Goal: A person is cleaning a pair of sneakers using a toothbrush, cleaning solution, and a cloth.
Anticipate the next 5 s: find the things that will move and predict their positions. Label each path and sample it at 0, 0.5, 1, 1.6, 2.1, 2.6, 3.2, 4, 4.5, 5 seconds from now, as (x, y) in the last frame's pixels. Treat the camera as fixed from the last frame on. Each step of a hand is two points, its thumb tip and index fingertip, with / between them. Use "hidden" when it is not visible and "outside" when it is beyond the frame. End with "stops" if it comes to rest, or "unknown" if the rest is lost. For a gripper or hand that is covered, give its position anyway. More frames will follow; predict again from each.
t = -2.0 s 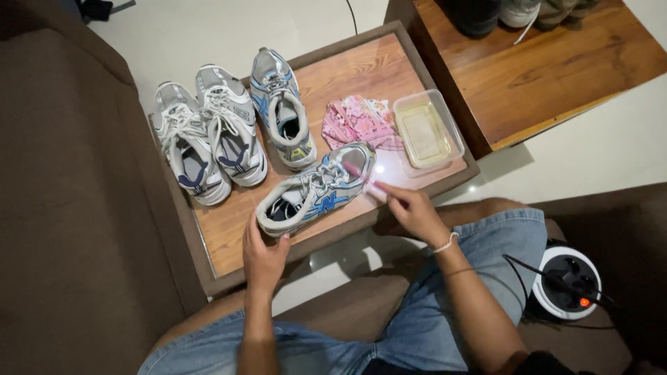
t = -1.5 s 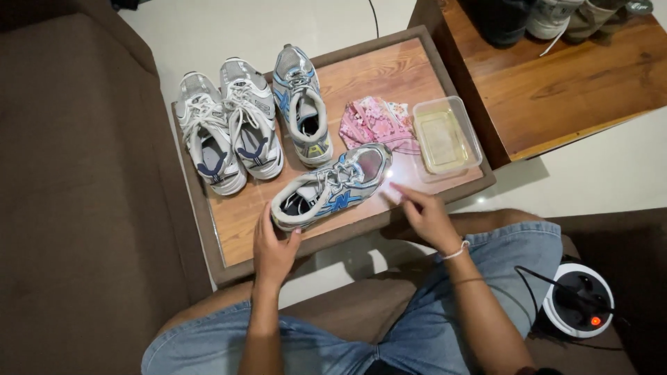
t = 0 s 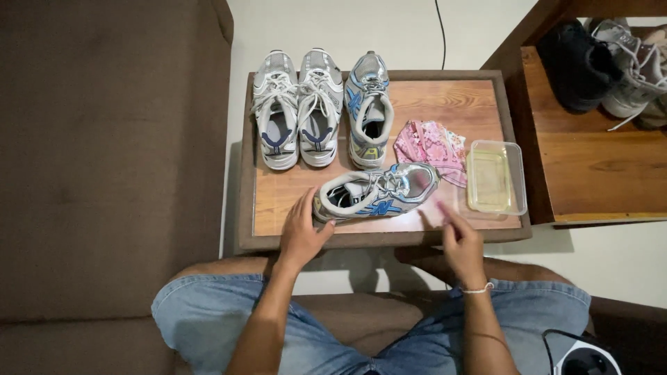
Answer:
pink toothbrush: (435, 198) (417, 203) (417, 206) (418, 207) (416, 203) (429, 197) (416, 203) (493, 196) (429, 201) (437, 196)
right hand: (446, 227)/(440, 204) (433, 230)/(426, 210) (432, 230)/(424, 210) (435, 229)/(426, 209) (433, 227)/(425, 209) (439, 226)/(434, 202) (433, 228)/(425, 209) (488, 228)/(495, 206) (442, 232)/(435, 211) (445, 225)/(442, 202)

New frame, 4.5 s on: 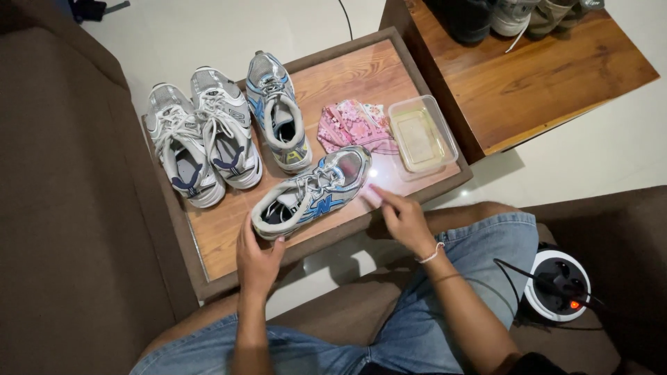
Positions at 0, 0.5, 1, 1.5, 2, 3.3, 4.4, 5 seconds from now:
pink toothbrush: (365, 182) (370, 175) (367, 183) (358, 191) (353, 190) (361, 184) (363, 183) (357, 192)

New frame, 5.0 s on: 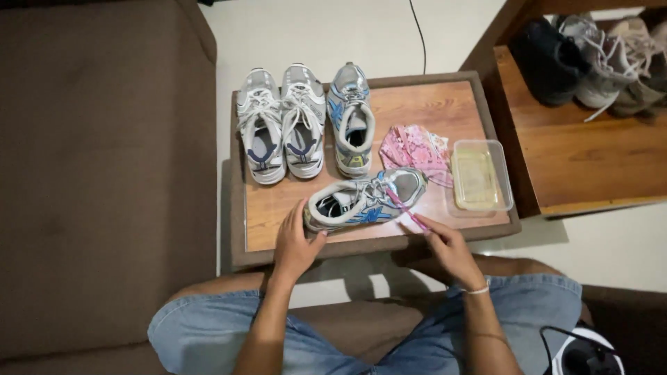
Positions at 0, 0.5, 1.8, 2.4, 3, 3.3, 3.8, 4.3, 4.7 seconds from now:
pink toothbrush: (406, 210) (406, 210) (487, 192) (416, 207) (406, 208) (417, 204) (406, 207) (409, 211) (418, 201)
right hand: (428, 234)/(415, 214) (426, 234)/(413, 214) (488, 217)/(489, 199) (432, 232)/(422, 216) (427, 230)/(417, 211) (430, 228)/(421, 210) (424, 228)/(414, 211) (429, 232)/(418, 214) (432, 227)/(425, 206)

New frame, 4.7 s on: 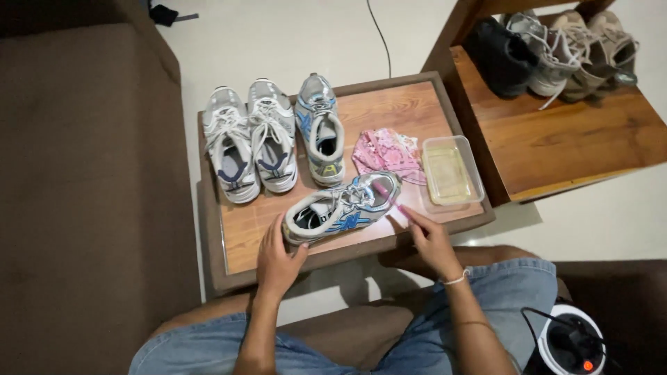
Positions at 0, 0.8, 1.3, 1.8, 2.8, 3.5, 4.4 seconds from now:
pink toothbrush: (394, 202) (393, 201) (400, 199) (400, 197) (395, 206) (397, 201) (378, 208)
right hand: (410, 225)/(401, 206) (410, 224)/(401, 206) (415, 223)/(407, 206) (415, 220)/(407, 201) (412, 225)/(402, 210) (412, 222)/(403, 206) (396, 225)/(383, 209)

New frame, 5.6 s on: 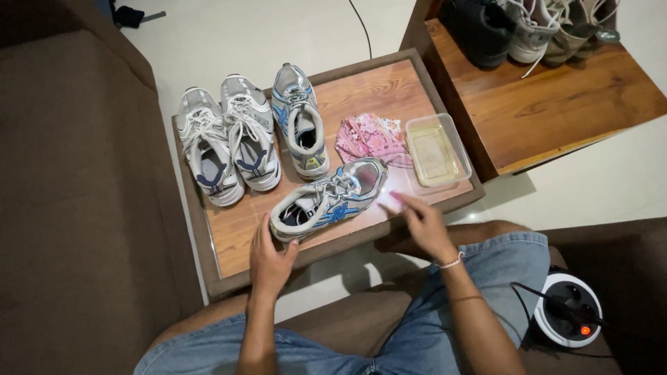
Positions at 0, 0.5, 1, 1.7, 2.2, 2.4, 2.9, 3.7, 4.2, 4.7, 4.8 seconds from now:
pink toothbrush: (386, 189) (452, 162) (443, 170) (370, 198) (398, 178) (380, 197) (370, 199) (384, 187) (384, 186) (386, 186) (380, 197)
right hand: (403, 208)/(394, 193) (456, 195)/(456, 171) (448, 199)/(449, 178) (393, 221)/(382, 204) (411, 201)/(404, 183) (396, 215)/(386, 202) (391, 216)/(380, 203) (403, 206)/(390, 192) (404, 208)/(394, 191) (405, 206)/(397, 191) (400, 210)/(389, 199)

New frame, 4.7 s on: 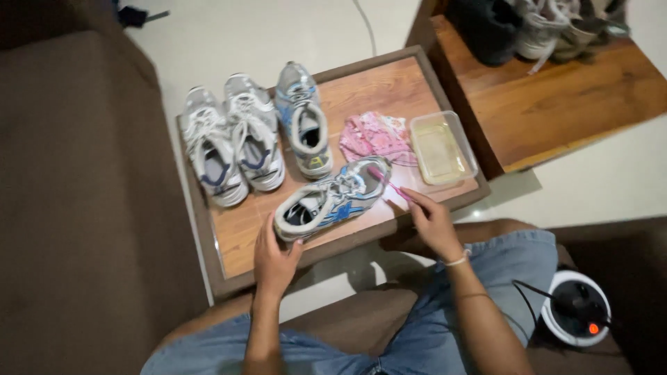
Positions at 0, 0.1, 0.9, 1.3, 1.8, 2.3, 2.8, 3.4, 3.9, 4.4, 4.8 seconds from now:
pink toothbrush: (391, 184) (385, 195) (388, 186) (374, 197) (388, 191) (389, 184) (393, 181) (392, 178) (391, 191) (402, 178) (406, 174)
right hand: (410, 204)/(402, 189) (405, 208)/(394, 198) (407, 208)/(397, 195) (404, 215)/(390, 201) (407, 207)/(397, 195) (408, 207)/(398, 193) (410, 203)/(401, 189) (410, 203)/(401, 185) (409, 207)/(400, 195) (416, 199)/(409, 183) (418, 193)/(410, 176)

